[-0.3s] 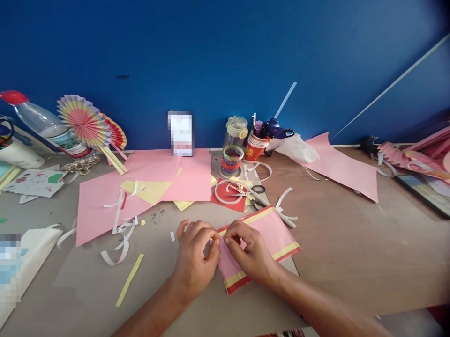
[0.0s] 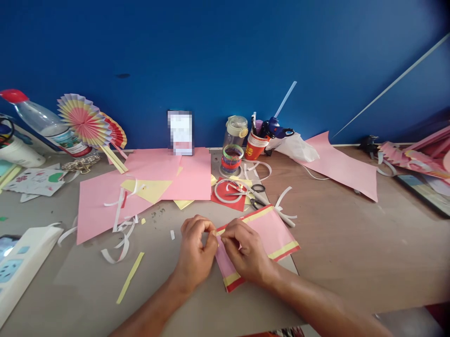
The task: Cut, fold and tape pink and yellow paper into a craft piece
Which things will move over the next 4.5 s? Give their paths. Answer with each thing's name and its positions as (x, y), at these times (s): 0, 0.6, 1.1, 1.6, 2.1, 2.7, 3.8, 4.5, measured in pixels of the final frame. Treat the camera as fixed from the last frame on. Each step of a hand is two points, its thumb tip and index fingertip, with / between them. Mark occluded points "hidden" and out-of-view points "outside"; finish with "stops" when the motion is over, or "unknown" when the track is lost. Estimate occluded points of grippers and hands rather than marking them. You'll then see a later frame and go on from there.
small piece of white tape: (219, 237) (223, 229) (218, 231) (212, 234) (205, 237) (207, 236) (208, 235) hidden
left hand: (211, 232)/(214, 240) (194, 214)/(201, 223) (210, 234)/(215, 225) (206, 233)/(207, 227) (195, 234)/(202, 222) (197, 236)/(205, 223) (199, 237)/(208, 224) (200, 238)/(210, 226)
right hand: (228, 238)/(226, 248) (227, 228)/(226, 238) (224, 236)/(218, 237) (229, 228)/(222, 228) (229, 239)/(219, 241) (228, 240)/(220, 243) (227, 241)/(217, 241) (221, 246)/(214, 242)

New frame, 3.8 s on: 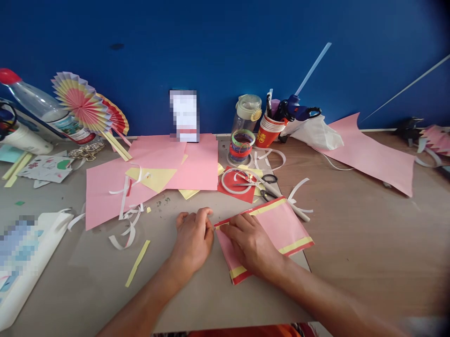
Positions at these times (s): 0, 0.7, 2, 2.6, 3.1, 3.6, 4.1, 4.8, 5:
pink paper sheet with red and yellow borders: (269, 234) (267, 236) (267, 241) (285, 285) (247, 274) (227, 256) (233, 257) (226, 262) (226, 264)
left hand: (204, 228)/(213, 215) (205, 229)/(216, 217) (202, 210)/(203, 200) (201, 211)/(200, 201) (225, 213)/(230, 197) (225, 201)/(222, 211) (235, 204)/(234, 213) (230, 209)/(229, 217) (232, 209)/(229, 220)
right hand: (233, 233)/(222, 233) (227, 238)/(219, 233) (234, 229)/(218, 227) (309, 274)/(268, 242) (260, 222)/(255, 207) (248, 199)/(241, 201) (244, 205)/(243, 210) (246, 207)/(236, 209) (245, 210)/(238, 214)

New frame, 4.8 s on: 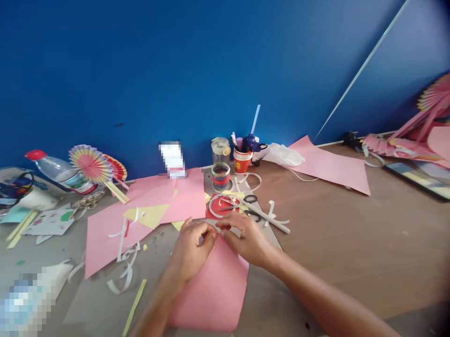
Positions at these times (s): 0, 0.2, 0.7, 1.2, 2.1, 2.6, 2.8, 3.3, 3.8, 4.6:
pink paper sheet with red and yellow borders: (213, 283) (214, 285) (213, 287) (220, 280) (204, 279) (193, 278) (182, 276) (246, 269) (235, 283) (235, 283)
left hand: (214, 232)/(214, 241) (215, 232)/(215, 243) (214, 235)/(216, 244) (216, 230)/(220, 228) (206, 241)/(199, 246) (194, 238)/(190, 213) (178, 229)/(182, 211) (188, 218)/(186, 205) (204, 217)/(199, 225) (189, 213)/(190, 216)
right hand: (226, 229)/(217, 231) (225, 231)/(219, 236) (224, 231)/(225, 240) (244, 198)/(252, 212) (217, 251)/(209, 206) (211, 244)/(210, 204) (214, 242)/(209, 208) (238, 230)/(225, 197) (224, 218)/(234, 225) (227, 218)/(221, 214)

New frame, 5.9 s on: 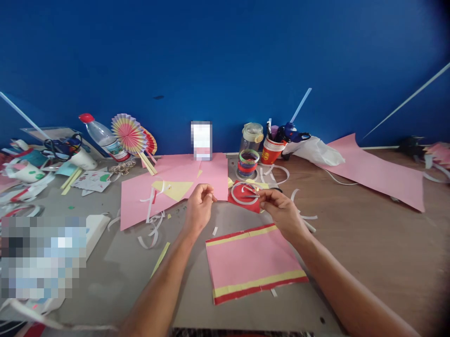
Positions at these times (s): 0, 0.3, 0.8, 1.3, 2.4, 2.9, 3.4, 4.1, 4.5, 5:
pink paper sheet with red and yellow borders: (253, 262) (253, 262) (253, 262) (253, 262) (253, 262) (252, 265) (239, 233) (238, 252) (235, 234) (235, 233)
left hand: (213, 194)/(213, 191) (214, 191)/(214, 199) (214, 193)/(216, 190) (215, 192)/(217, 188) (226, 229)/(226, 222) (207, 256)/(209, 243) (196, 237)/(210, 235) (216, 288)/(225, 283) (228, 268)/(231, 270) (228, 275)/(232, 278)
right hand: (259, 202)/(257, 195) (260, 196)/(264, 210) (260, 199)/(259, 201) (264, 196)/(263, 200) (249, 215)/(244, 195) (240, 239)/(225, 229) (276, 216)/(268, 219) outside/(249, 309) (251, 269)/(254, 276) (260, 276)/(258, 285)

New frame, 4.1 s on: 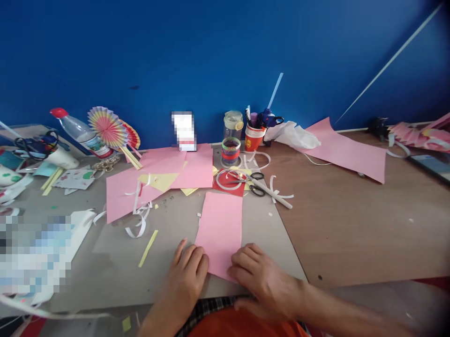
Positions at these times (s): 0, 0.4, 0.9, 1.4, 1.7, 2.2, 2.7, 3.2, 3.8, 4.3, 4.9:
pink paper sheet with red and yellow borders: (221, 232) (219, 217) (219, 217) (211, 198) (211, 143) (212, 194) stops
left hand: (200, 264)/(209, 260) (211, 246)/(215, 248) (211, 252)/(215, 255) (200, 175)/(198, 183) (186, 143)/(185, 140) (209, 226)/(208, 228) (201, 221)/(203, 227) (198, 220)/(201, 227) (200, 218)/(201, 225) (199, 217)/(200, 224) (199, 218)/(201, 221)
right hand: (234, 300)/(230, 278) (234, 246)/(236, 252) (240, 251)/(239, 258) (233, 176)/(234, 184) (256, 123)/(243, 136) (235, 218)/(234, 223) (234, 216)/(235, 221) (235, 213)/(236, 221) (234, 212)/(236, 220) (234, 212)/(236, 219) (238, 211)/(236, 215)

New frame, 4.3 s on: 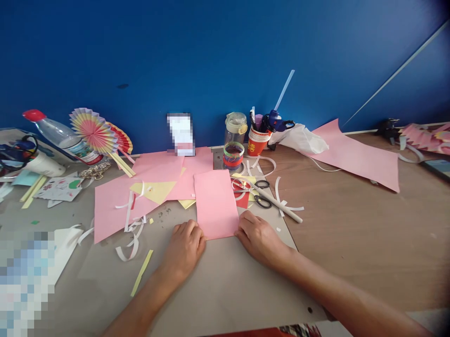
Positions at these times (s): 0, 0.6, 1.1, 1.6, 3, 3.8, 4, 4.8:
left hand: (199, 234)/(201, 242) (199, 234)/(202, 238) (199, 234)/(202, 238) (200, 234)/(202, 238) (212, 260)/(222, 260) (211, 258)/(222, 252) stops
right hand: (239, 227)/(241, 235) (243, 227)/(241, 232) (247, 227)/(253, 237) (256, 219)/(247, 222) (246, 236)/(243, 242) (248, 222)/(236, 220) (242, 224)/(233, 226) (239, 225)/(240, 230)

